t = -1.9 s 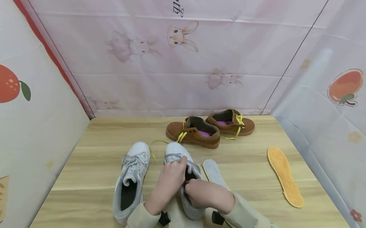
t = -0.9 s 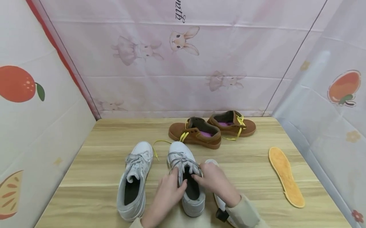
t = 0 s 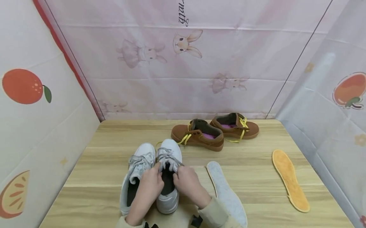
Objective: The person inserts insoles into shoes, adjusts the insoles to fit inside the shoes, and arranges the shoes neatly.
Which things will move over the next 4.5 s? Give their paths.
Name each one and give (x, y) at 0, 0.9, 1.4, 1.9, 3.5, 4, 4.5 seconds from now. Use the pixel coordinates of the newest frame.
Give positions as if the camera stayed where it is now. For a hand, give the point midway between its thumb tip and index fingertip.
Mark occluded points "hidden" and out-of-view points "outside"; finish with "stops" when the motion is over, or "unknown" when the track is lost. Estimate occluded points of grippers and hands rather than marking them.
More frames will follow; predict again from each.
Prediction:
white sneaker: (168, 175) (169, 177) (171, 183) stops
left hand: (159, 167) (164, 162) (178, 152) (192, 143) (202, 143) (200, 146) (197, 139)
right hand: (175, 175) (173, 171) (193, 149) (214, 134) unknown

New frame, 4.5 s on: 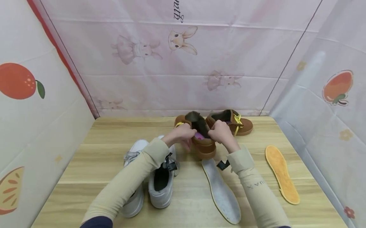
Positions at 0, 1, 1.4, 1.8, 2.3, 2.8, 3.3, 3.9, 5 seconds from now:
brown shoe with yellow laces: (197, 133) (192, 155) (193, 168) (191, 171) (194, 171) stops
orange insole with gray underside: (220, 189) (220, 189) (220, 189) (220, 189) (220, 189) (220, 189) (218, 186) (225, 179) (236, 155)
left hand: (192, 135) (179, 162) (181, 174) (181, 177) stops

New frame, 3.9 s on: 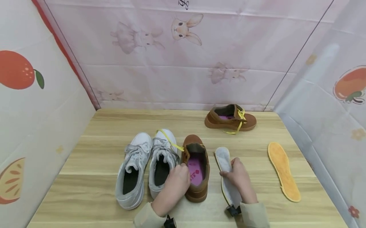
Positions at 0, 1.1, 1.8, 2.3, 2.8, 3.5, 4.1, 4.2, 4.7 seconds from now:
orange insole with gray underside: (228, 181) (242, 158) (242, 156) (235, 166) (235, 170) (229, 169) (220, 173) (219, 174) (222, 176)
left hand: (184, 173) (184, 173) (198, 161) (218, 168) (221, 175) (223, 189) (218, 197) stops
right hand: (224, 169) (243, 149) (241, 156) (233, 162) (230, 164) (226, 147) (211, 149) (209, 151) (212, 153)

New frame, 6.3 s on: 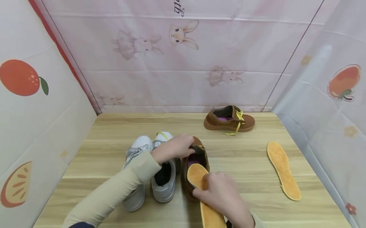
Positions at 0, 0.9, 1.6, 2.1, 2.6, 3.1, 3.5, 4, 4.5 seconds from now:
orange insole with gray underside: (206, 200) (199, 190) (195, 182) (195, 176) (194, 174) (193, 173) (193, 169) (191, 167) (190, 165)
right hand: (200, 190) (194, 179) (191, 169) (189, 171) (185, 179) (189, 180) (192, 178) (191, 176) (189, 174)

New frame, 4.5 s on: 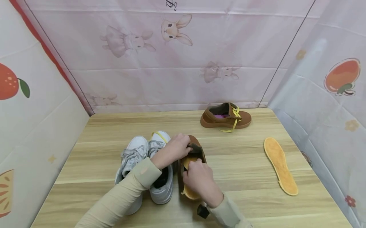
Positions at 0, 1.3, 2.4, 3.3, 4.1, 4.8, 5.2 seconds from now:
orange insole with gray underside: (187, 166) (186, 164) (185, 180) (186, 164) (187, 181) stops
right hand: (187, 174) (186, 170) (185, 165) (186, 170) (187, 171) (186, 164) (186, 163)

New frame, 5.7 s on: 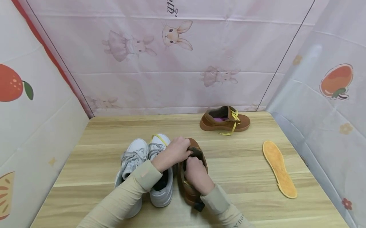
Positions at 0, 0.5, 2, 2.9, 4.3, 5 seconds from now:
orange insole with gray underside: (186, 182) hidden (190, 166) (190, 166) (191, 165) hidden
right hand: (186, 167) (185, 168) (192, 182) (190, 182) (188, 178) (186, 174)

